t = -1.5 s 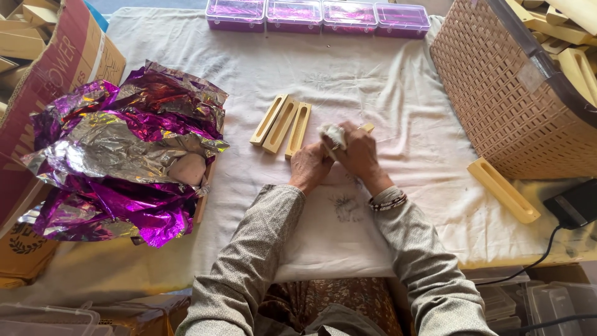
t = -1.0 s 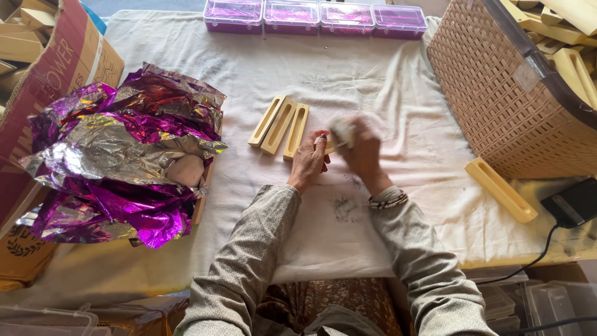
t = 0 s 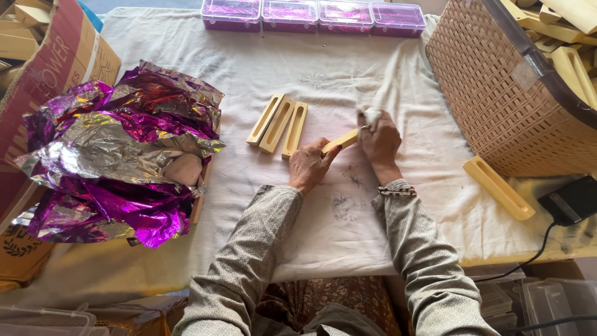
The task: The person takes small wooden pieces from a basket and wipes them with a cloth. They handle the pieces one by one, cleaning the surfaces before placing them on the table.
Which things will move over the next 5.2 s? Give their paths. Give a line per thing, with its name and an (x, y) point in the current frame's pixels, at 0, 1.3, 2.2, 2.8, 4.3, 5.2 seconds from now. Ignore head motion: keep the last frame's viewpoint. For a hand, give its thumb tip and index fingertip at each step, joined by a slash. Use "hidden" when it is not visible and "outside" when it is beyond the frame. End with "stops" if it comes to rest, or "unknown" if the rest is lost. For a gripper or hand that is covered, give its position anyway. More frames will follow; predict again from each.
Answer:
white wiping cloth: (370, 118) (365, 123) (343, 128) (418, 116) (322, 142) (385, 115)
slotted wooden piece: (341, 142) (348, 139) (347, 149) (409, 116) (418, 139) (418, 139)
slotted wooden piece: (295, 129) (346, 141) (333, 145) (439, 143) stops
slotted wooden piece: (277, 125) (277, 125) (277, 125) (277, 125) (340, 128) (338, 133)
left hand: (337, 147)/(329, 146) (328, 146)/(332, 138) (322, 140)/(324, 133) (317, 138)/(314, 127) (326, 137)/(334, 139) (330, 142)/(335, 140)
right hand: (359, 115)/(370, 121) (355, 119)/(368, 118) (332, 138)/(348, 127) (398, 125)/(421, 108) (318, 139)/(331, 124) (372, 110)/(374, 111)

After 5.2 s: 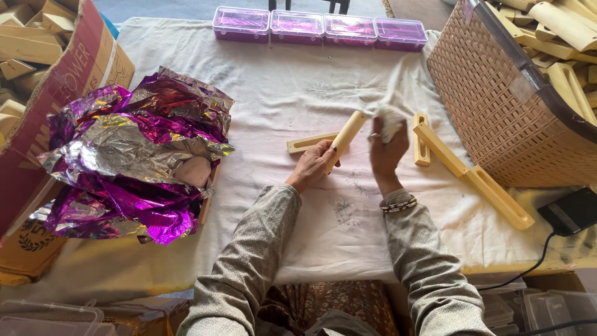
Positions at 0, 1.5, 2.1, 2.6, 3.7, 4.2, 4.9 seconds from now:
white wiping cloth: (389, 122) (378, 124) (397, 125) (407, 135) stops
slotted wooden piece: (343, 139) (339, 163) (339, 163) (339, 163) hidden hidden hidden
slotted wooden piece: (312, 143) (321, 133) (350, 141) (337, 135) (328, 148) (326, 145) (327, 139)
left hand: (335, 148)/(339, 146) (312, 143)/(310, 137) (332, 150)/(335, 149) (333, 148)/(323, 140) (322, 158)/(315, 126) (330, 150)/(320, 128) (308, 129)/(304, 117)
right hand: (376, 118)/(377, 118) (370, 120)/(379, 122) (383, 125)/(401, 117) (343, 147)/(346, 127) (337, 156)/(337, 140) (330, 155)/(330, 136) (338, 148)/(334, 128)

